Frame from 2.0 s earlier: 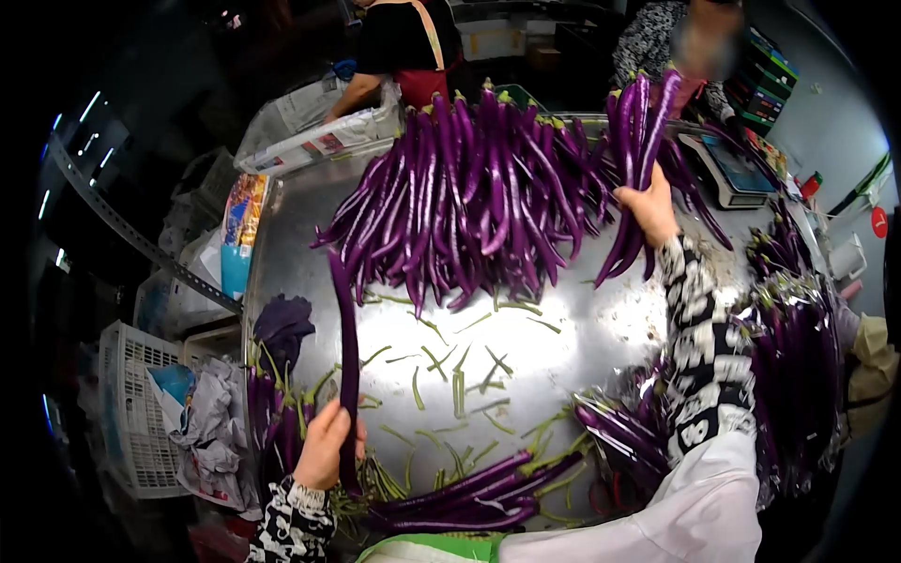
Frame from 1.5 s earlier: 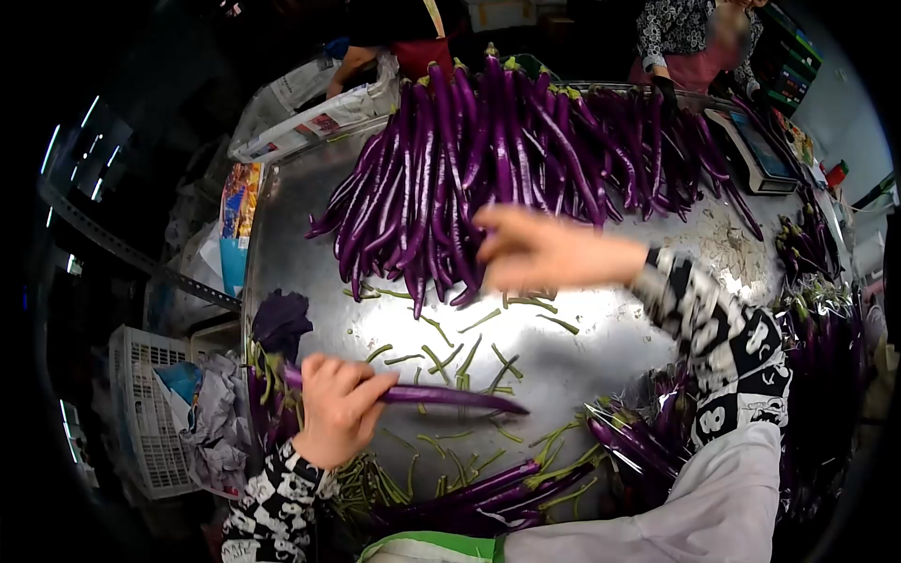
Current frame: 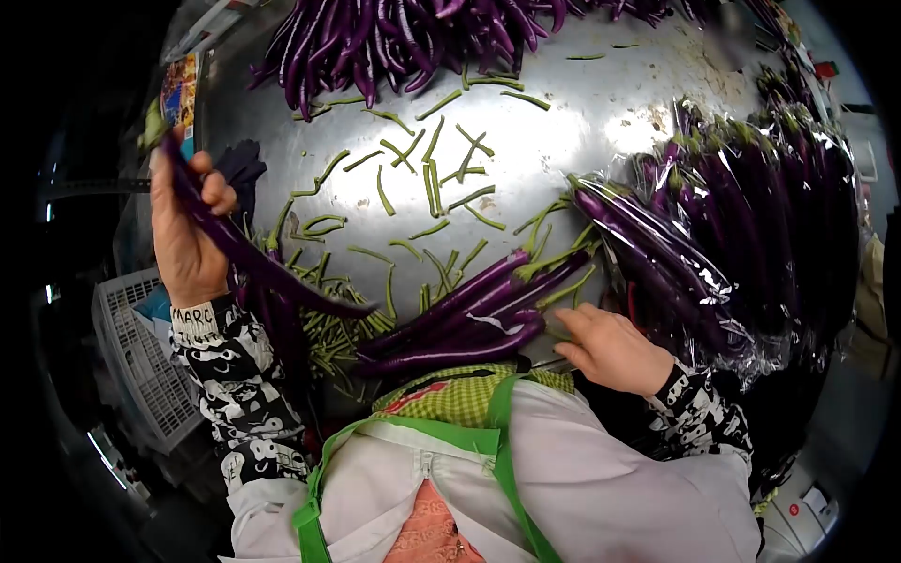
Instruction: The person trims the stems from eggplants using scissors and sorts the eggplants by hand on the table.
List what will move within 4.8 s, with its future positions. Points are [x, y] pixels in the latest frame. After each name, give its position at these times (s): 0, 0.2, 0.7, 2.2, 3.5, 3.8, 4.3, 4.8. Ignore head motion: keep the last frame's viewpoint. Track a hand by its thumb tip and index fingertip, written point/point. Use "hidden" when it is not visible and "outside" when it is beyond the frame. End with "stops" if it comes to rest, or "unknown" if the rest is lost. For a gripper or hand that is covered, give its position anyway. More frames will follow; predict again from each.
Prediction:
red-handled scissors: hidden [621, 299] [609, 301] [607, 294] [557, 369] [539, 374] [507, 325] [452, 360]
long purple eggplant: [232, 246] [365, 237] hidden [302, 247] stops
bunch of three eggplants: [458, 310] [458, 310] [462, 302] [401, 310] [444, 356] [329, 336] [291, 371] [292, 350]
left hand: [158, 159]/[185, 129] [406, 215]/[391, 170] [442, 354]/[412, 314] [411, 319]/[367, 254] [425, 397]/[435, 367] [349, 378]/[344, 343] [306, 421]/[308, 369] [314, 389]/[298, 339]
right hand: [559, 355]/[552, 320] [566, 366]/[569, 345] [608, 321]/[629, 295] [604, 314]/[628, 283] [533, 383]/[546, 353] [519, 392]/[521, 364] [486, 349]/[496, 330] [436, 382]/[452, 355]

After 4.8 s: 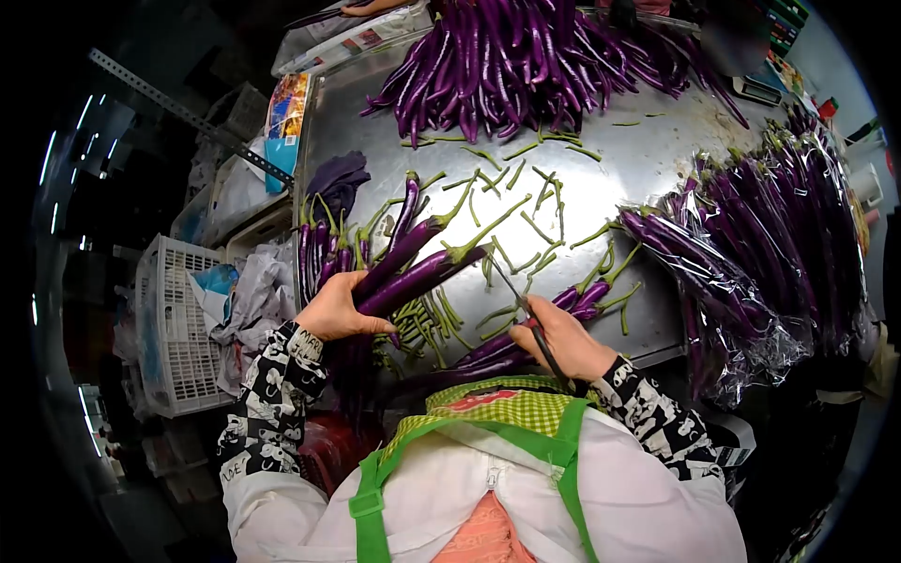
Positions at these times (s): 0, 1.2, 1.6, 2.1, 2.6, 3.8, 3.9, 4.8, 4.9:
red-handled scissors: [527, 315] [544, 308] [601, 319] hidden hidden hidden hidden hidden [651, 304]
bunch of three eggplants: [387, 286] [418, 284] [417, 275] [459, 198] [537, 147] hidden hidden hidden hidden
large pile of eggplants: [493, 70] [493, 70] [493, 70] [493, 70] [493, 70] [523, 60] [516, 69] [484, 79] [484, 79]
cut green stems: [514, 197] [514, 197] [514, 197] [514, 197] [514, 197] [514, 197] [514, 197] [544, 195] [545, 202]
left hand: [394, 328]/[389, 288] [404, 311]/[398, 283] [406, 304]/[401, 269] [478, 205]/[485, 206] [546, 145]/[553, 144] [566, 127]/[588, 94] [576, 117]/[599, 82] [524, 152]/[532, 131] [524, 143]/[533, 126]
right hand: [512, 332]/[525, 315] [540, 311]/[522, 311] [581, 300]/[599, 291] [571, 298]/[617, 241] [520, 229]/[547, 165] [609, 75]/[615, 86] [615, 66]/[618, 71] [551, 143]/[552, 113] [541, 172]/[530, 162]

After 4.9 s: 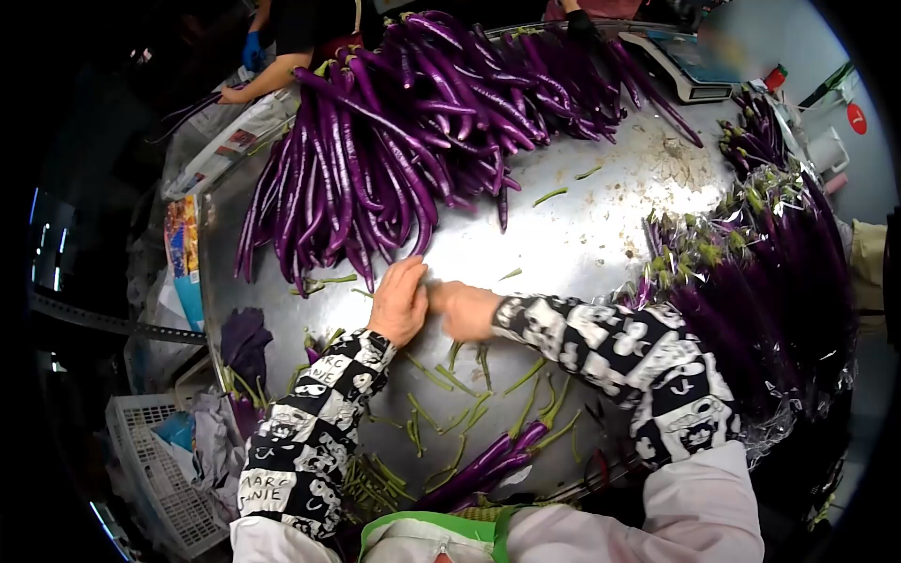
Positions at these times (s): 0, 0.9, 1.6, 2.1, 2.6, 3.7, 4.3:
red-handled scissors: [597, 462] [597, 462] [597, 462] [597, 462] [587, 472] [584, 491] [585, 490]
bunch of four eggplants: [481, 472] [481, 472] [481, 472] [484, 458] [482, 451] [427, 451] [347, 416]
cut green stems: [458, 363] [427, 397] [404, 443] [416, 466] stops
left hand: [418, 289]/[424, 265] [335, 287]/[330, 267] [306, 344]/[304, 330] [458, 525]/[446, 492] [465, 512]/[446, 481] [409, 510]/[401, 481] [363, 504]/[342, 484]
right hand: [447, 319]/[433, 301] [482, 291]/[459, 266] [537, 444]/[532, 434] [594, 451]/[613, 432] [590, 467]/[607, 441] [587, 473]/[601, 459] [585, 472]/[601, 458]

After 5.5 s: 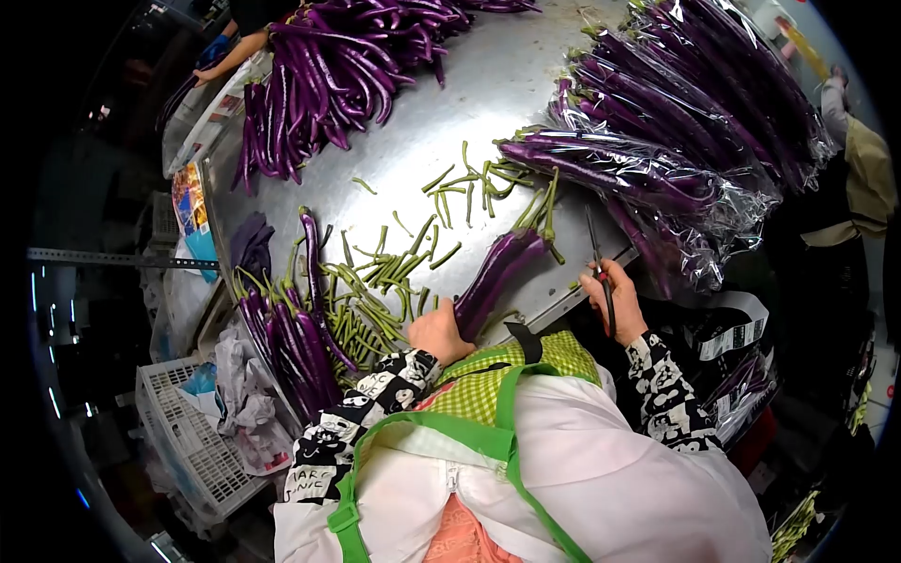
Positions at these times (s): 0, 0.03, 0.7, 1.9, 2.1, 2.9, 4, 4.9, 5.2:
red-handled scissors: [601, 274] [599, 274] [519, 259] [478, 256] [491, 258] [458, 275] [503, 224] [569, 215] [569, 215]
bunch of four eggplants: [481, 293] [481, 292] [349, 302] [337, 326] [322, 321] [340, 315] [311, 283] [330, 239] [343, 238]
left hand: [470, 347]/[445, 314] [467, 344]/[445, 313] [339, 363]/[339, 317] [329, 400]/[330, 361] [319, 379]/[319, 334] [323, 355]/[309, 327] [324, 332]/[309, 302] [320, 282]/[359, 218] [330, 277]/[363, 220]
right hand: [582, 278]/[588, 268] [578, 280]/[584, 269] [508, 284]/[506, 248] [472, 276]/[463, 266] [483, 265]/[491, 263] [439, 289]/[459, 283] [491, 227]/[499, 218] [345, 228]/[332, 220] [358, 216]/[345, 204]

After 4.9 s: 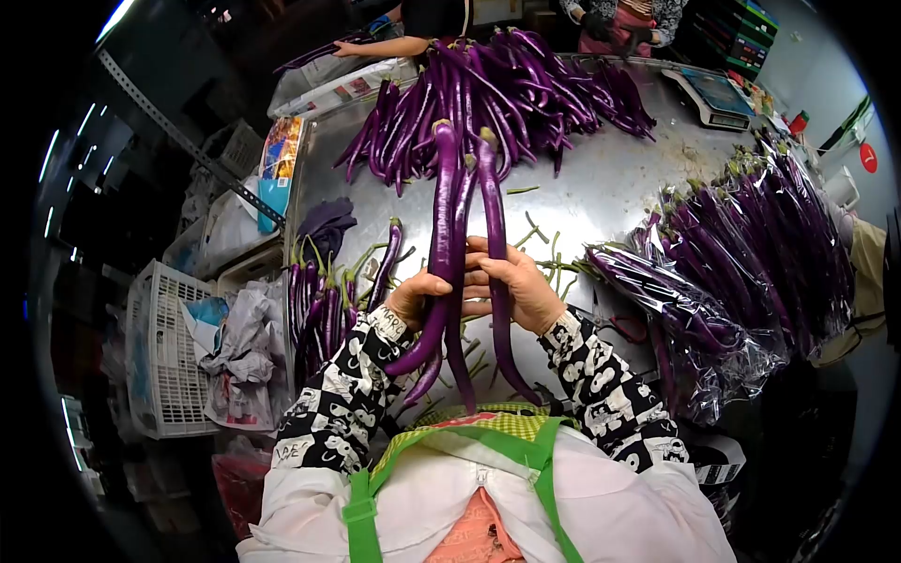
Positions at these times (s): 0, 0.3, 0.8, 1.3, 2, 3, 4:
bunch of four eggplants: [465, 260] [469, 265] [480, 267] [473, 252] [490, 275] [496, 270] [500, 281]
left hand: [450, 289]/[491, 257] [455, 289]/[491, 259] [482, 289]/[491, 276] [487, 254]/[492, 247] [491, 266]/[499, 276] [502, 257]/[504, 256] [489, 269]/[500, 260]
right hand: [483, 259]/[467, 246] [491, 254]/[475, 239] [489, 250]/[482, 249] [471, 305]/[501, 250] [514, 292]/[502, 286] [509, 283]/[497, 288] [515, 296]/[508, 295]

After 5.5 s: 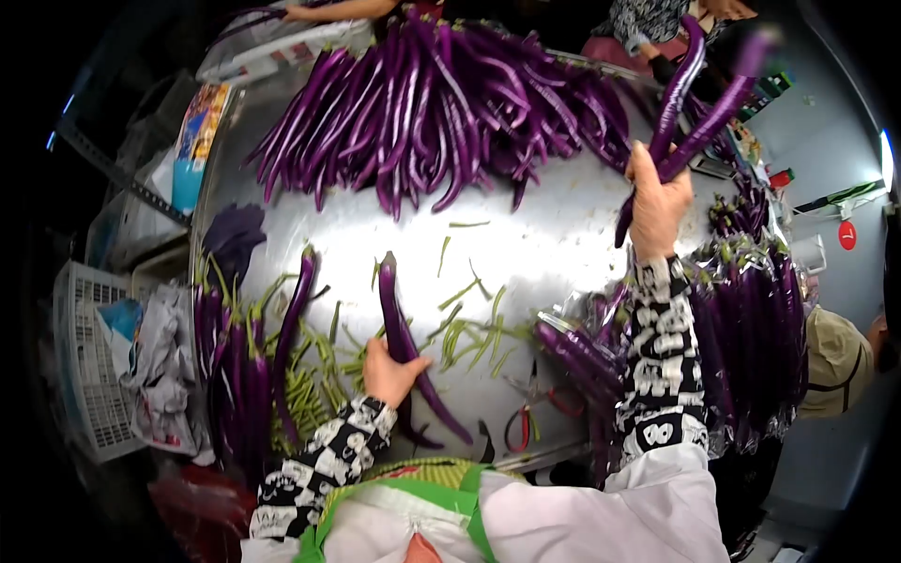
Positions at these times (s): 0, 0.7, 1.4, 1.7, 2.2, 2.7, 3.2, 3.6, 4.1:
bunch of four eggplants: [401, 345] [391, 340] [388, 331] [387, 326] [390, 334] [395, 346] [359, 353] [277, 377] [237, 415]
pair of trimmed eggplants: [673, 148] [628, 93] hidden hidden hidden hidden hidden hidden hidden
slender purple eggplant: hidden hidden [605, 63] [591, 106] [578, 130] [551, 186] [432, 331] [405, 375] [410, 371]
left hand: [424, 358]/[386, 346] [413, 363]/[396, 341] [417, 360]/[402, 343] [415, 361]/[401, 344] [414, 361]/[402, 345] [410, 358]/[397, 338] [383, 364]/[363, 335] [297, 388]/[280, 377] [255, 426]/[233, 409]
right hand: [642, 147]/[643, 145] [602, 88]/[622, 96] [622, 61]/[609, 57] [625, 138]/[604, 115] [591, 185]/[582, 164] [569, 219]/[545, 232] [433, 418]/[446, 418] [430, 379]/[454, 368] [406, 374]/[421, 364]

